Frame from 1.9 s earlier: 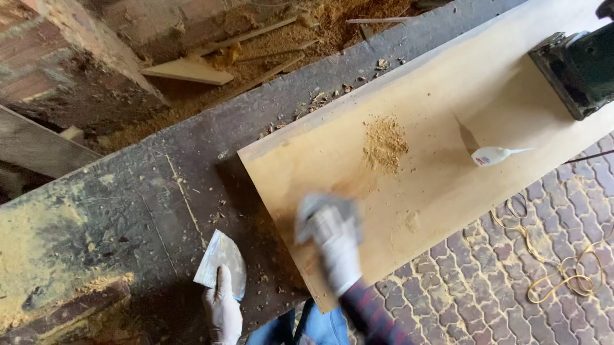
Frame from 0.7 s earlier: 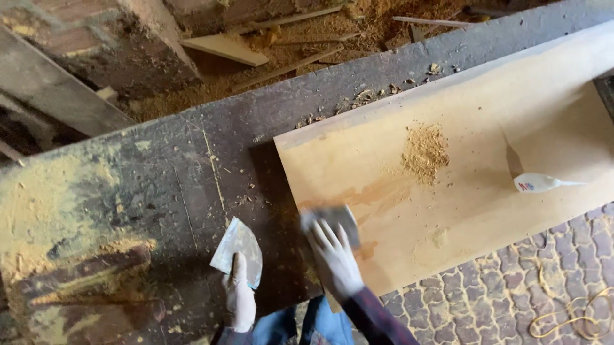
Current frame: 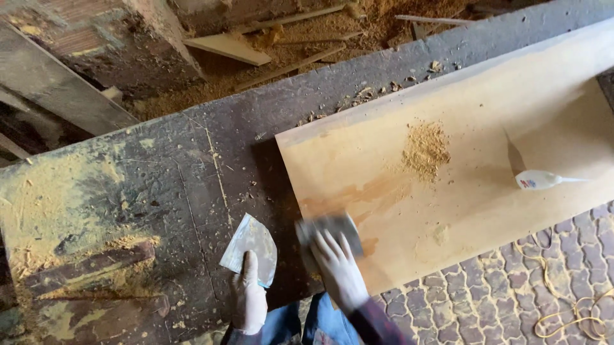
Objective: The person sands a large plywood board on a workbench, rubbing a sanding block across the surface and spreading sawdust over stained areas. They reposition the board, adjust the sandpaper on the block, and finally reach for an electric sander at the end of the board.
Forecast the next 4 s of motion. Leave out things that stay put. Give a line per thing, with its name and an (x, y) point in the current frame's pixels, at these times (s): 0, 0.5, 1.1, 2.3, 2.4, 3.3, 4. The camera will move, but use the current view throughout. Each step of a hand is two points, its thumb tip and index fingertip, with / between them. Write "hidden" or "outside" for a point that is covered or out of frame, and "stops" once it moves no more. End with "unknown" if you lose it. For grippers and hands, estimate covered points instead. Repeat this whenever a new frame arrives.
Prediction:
grey sandpaper piece: (328, 238) (330, 223) (355, 280) (365, 237) (389, 262) (342, 242) (381, 202)
flat metal scraper blade: (249, 249) (250, 253) (241, 253) (253, 253) (259, 262) (286, 294) (289, 288)
left hand: (245, 254)/(253, 244) (247, 257)/(259, 253) (237, 255)/(244, 242) (258, 259)/(251, 253) (266, 269)/(260, 262) (296, 300)/(286, 292) (299, 296)/(291, 286)
right hand: (327, 265)/(313, 241) (318, 249)/(310, 226) (354, 304)/(337, 282) (366, 267)/(350, 244) (386, 289)/(375, 267) (353, 265)/(333, 245) (393, 222)/(371, 206)

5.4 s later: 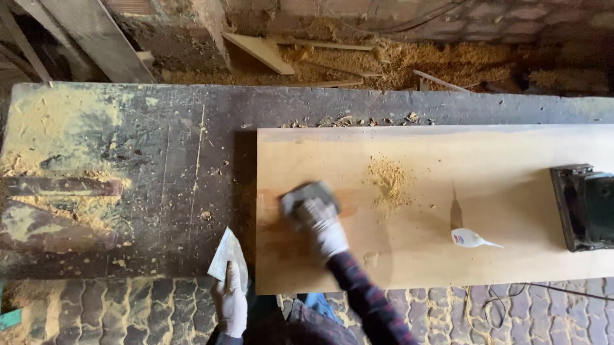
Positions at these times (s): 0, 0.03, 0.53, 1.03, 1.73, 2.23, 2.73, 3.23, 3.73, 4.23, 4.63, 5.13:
grey sandpaper piece: (308, 203) (319, 197) (333, 232) (337, 223) (203, 241) (204, 219) (218, 206) (217, 203) (216, 203) (221, 208) stops
flat metal scraper blade: (228, 260) (230, 260) (268, 259) (293, 257) (217, 272) (208, 251) (192, 226) (190, 222) (189, 221) (194, 228) stops
small white glue bottle with nozzle: (468, 238) (468, 238) (468, 238) (468, 238) (442, 240) (424, 241) (280, 212) (274, 187) (270, 184) (269, 183) (274, 183) (286, 184)
left hand: (231, 266)/(238, 264) (232, 266)/(237, 263) (268, 260)/(269, 258) (286, 263)/(291, 256) (194, 254)/(201, 254) (194, 232)/(202, 236) (201, 221)/(205, 220) (200, 214)/(208, 215) (200, 212)/(206, 215) (205, 220)/(211, 227) stops
right hand: (317, 224)/(301, 207) (329, 222)/(312, 202) (334, 254)/(327, 230) (341, 245)/(336, 225) unknown

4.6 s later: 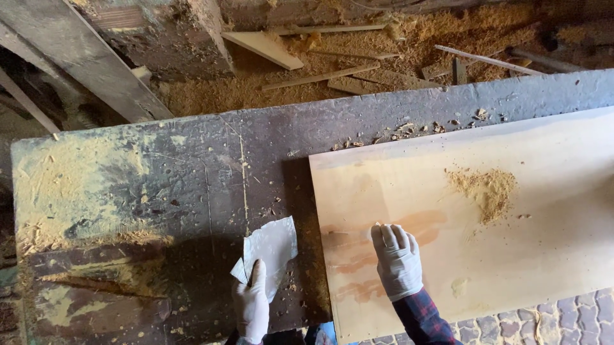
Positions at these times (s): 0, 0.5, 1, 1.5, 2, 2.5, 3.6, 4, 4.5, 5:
flat metal scraper blade: (247, 273) (247, 273) (248, 272) (251, 271) (249, 272) (251, 269) (260, 271) (258, 272) stops
small white glue bottle with nozzle: (375, 236) (389, 234) (405, 232) (383, 234) (387, 231) (409, 230) (366, 251) (370, 249) (379, 247) (389, 246)
left hand: (258, 262)/(263, 271) (260, 265)/(257, 267) (260, 262)/(258, 266) (264, 264)/(260, 262) (263, 268)/(262, 261) (263, 261)/(260, 263) (274, 275)/(273, 261) (275, 274)/(272, 260) (271, 277)/(269, 260) (268, 277)/(265, 261)
right hand: (385, 248)/(374, 226) (397, 247)/(387, 224) (413, 243)/(405, 223) (392, 248)/(381, 224) (397, 246)/(385, 221) (414, 242)/(407, 221) (374, 262)/(365, 239) (380, 260)/(370, 237) (387, 258)/(376, 237) (394, 256)/(385, 234)

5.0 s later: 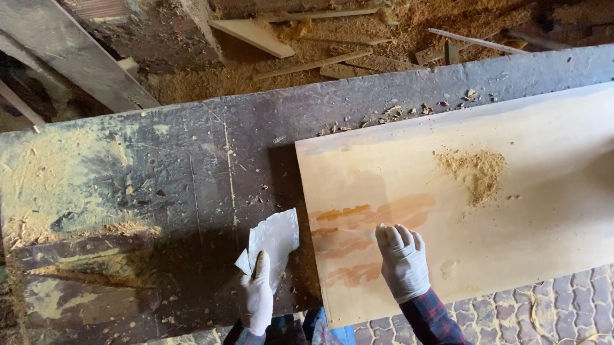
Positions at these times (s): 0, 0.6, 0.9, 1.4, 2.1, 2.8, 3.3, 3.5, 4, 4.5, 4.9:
grey sandpaper piece: (274, 238) (270, 237) (268, 234) (260, 234) (256, 232) (257, 230) (256, 233) (257, 231) (258, 230) (269, 227) (273, 234)
flat metal scraper blade: (251, 264) (245, 264) (242, 262) (234, 263) (229, 263) (229, 260) (228, 262) (230, 261) (230, 260) (244, 257) (248, 260)
small white glue bottle with nozzle: (381, 236) (392, 232) (399, 231) (411, 227) (424, 222) (419, 223) (431, 221) (438, 220) (452, 216) (429, 256) (370, 265)
left hand: (264, 271)/(262, 255) (259, 259)/(254, 257) (257, 254)/(255, 258) (250, 253)/(242, 264) (246, 251)/(239, 259) (245, 249)/(236, 264) (246, 251)/(240, 250) (247, 251)/(243, 252) (248, 249)/(242, 250) (260, 252)/(251, 252) (261, 265)/(262, 249)
right hand: (388, 246)/(378, 225) (399, 244)/(390, 223) (405, 242)/(396, 221) (413, 236)/(409, 218) (426, 231)/(422, 212) (421, 233)/(417, 212) (433, 231)/(429, 212) (439, 229)/(436, 211) (454, 225)/(452, 209) (424, 260)/(431, 245) (373, 276)/(372, 256)

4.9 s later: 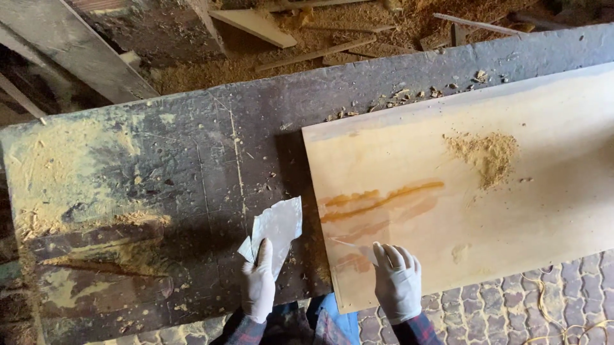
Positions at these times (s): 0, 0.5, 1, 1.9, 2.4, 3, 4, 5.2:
flat metal scraper blade: (253, 251) (255, 253) (251, 253) (251, 254) (248, 254) (247, 255) (241, 254) (242, 253)
small white glue bottle with nozzle: (374, 254) (368, 251) (370, 249) (392, 246) (404, 242) (417, 239) (439, 230) (466, 214)
left hand: (266, 255)/(266, 240) (269, 257)/(261, 247) (246, 264)/(253, 244) (264, 245)/(250, 262) (265, 246)/(259, 251) (264, 247)/(258, 250) (258, 244)/(253, 246) (261, 243)/(247, 254)
right hand: (378, 265)/(377, 245) (373, 260)/(367, 239) (376, 260)/(368, 239) (397, 255)/(390, 235) (408, 251)/(403, 231) (420, 247)/(417, 228) (440, 238)/(440, 220) (461, 224)/(465, 207)

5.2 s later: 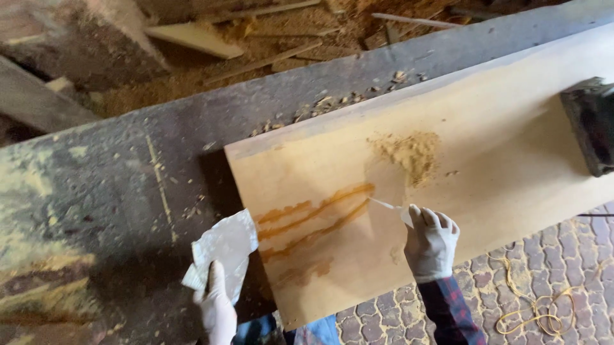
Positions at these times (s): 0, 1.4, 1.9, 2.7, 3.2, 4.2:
grey sandpaper piece: (224, 242) (216, 251) (227, 250) (235, 283) (230, 280) (226, 279)
flat metal scraper blade: (199, 278) (188, 284) (199, 282) (210, 316) (203, 315) (199, 315)
small white glue bottle with nozzle: (411, 216) (360, 251) (358, 274) (323, 292) (327, 288) (357, 277)
left hand: (216, 266)/(207, 278) (203, 275)/(202, 275) (213, 276)/(214, 280) (221, 307)/(228, 297) (216, 307)/(225, 299) (213, 305)/(218, 294)
right hand: (407, 225)/(407, 209) (360, 259)/(356, 242) (361, 281)/(357, 265) (328, 301)/(317, 280) (334, 298)/(322, 277) (358, 284)/(353, 267)

